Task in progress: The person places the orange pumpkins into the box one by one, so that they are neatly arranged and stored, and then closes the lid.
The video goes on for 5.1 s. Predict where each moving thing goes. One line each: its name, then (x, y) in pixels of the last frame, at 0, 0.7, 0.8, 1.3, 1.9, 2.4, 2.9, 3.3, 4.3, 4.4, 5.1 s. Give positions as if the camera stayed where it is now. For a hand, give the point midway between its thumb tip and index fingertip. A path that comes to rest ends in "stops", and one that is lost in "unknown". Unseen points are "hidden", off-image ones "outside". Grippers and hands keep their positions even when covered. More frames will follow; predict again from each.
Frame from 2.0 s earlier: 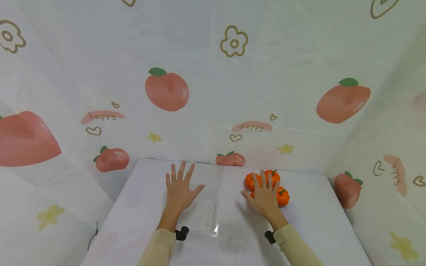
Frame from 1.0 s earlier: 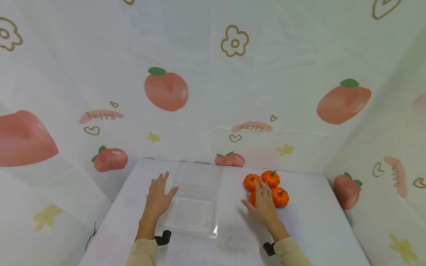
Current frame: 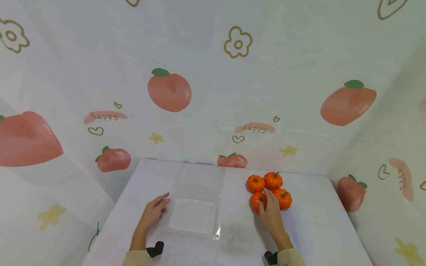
small orange pumpkin: (258, 202) (256, 202) (256, 203) (256, 203) (254, 191) (247, 186) (240, 184) (231, 185) (211, 183) (209, 184) (201, 193)
left hand: (165, 198) (167, 199) (168, 199) (174, 200) stops
right hand: (261, 197) (260, 200) (260, 201) (261, 201) (256, 188) (247, 184) (240, 182) (231, 182) (211, 182) (209, 183) (199, 191)

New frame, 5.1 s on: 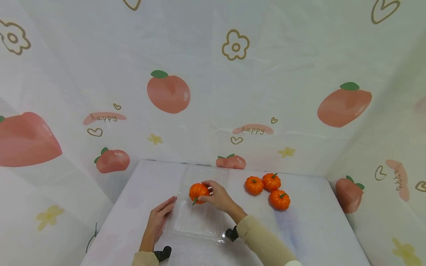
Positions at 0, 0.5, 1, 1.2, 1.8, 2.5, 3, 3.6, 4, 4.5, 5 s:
small orange pumpkin: (199, 194) (194, 198) (190, 201) (190, 202) (189, 203) stops
right hand: (197, 192) (190, 199) (186, 203) (186, 204) (185, 206) (185, 206) (186, 205) (187, 200) (188, 193) (191, 194) (201, 191)

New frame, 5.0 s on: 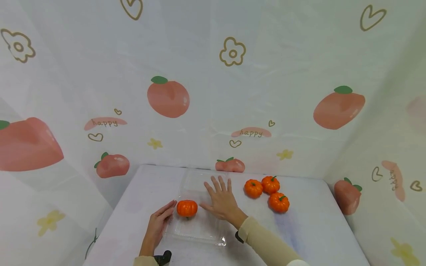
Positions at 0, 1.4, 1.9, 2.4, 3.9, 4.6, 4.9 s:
right hand: (201, 194) (222, 195) (231, 194) (242, 191) (254, 188) stops

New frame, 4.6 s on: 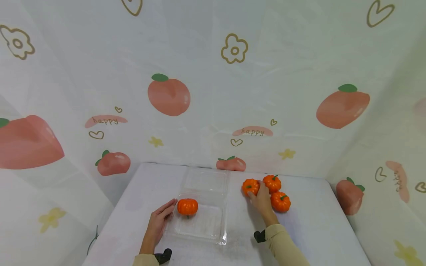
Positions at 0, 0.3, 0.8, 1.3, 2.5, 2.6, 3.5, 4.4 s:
small orange pumpkin: (251, 188) (250, 189) (249, 187) (245, 183) (228, 187) (227, 188) (217, 198) (213, 205)
right hand: (253, 188) (253, 189) (251, 188) (247, 182) (230, 187) (229, 188) (217, 198) (212, 205)

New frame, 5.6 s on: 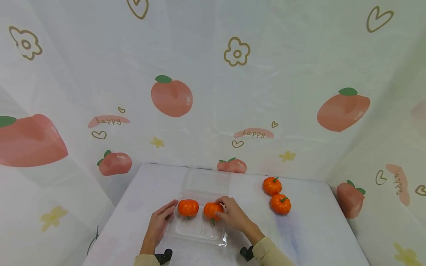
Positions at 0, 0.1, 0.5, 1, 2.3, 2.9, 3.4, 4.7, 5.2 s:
small orange pumpkin: (214, 211) (214, 211) (213, 211) (206, 223) stops
right hand: (213, 211) (213, 212) (212, 213) (215, 208) (232, 194) (243, 189) (252, 189) (277, 196) (279, 201)

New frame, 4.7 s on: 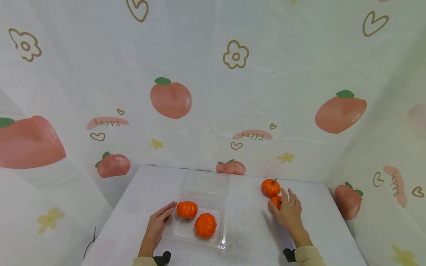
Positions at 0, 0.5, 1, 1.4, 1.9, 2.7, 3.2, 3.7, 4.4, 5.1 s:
small orange pumpkin: (278, 205) (278, 205) (278, 205) (278, 205) (278, 203) (266, 198) (258, 196) (249, 196) (238, 197) (224, 202)
right hand: (276, 197) (278, 203) (279, 206) (280, 206) (280, 202) (268, 199) (259, 197) (251, 195) (238, 197) (224, 201)

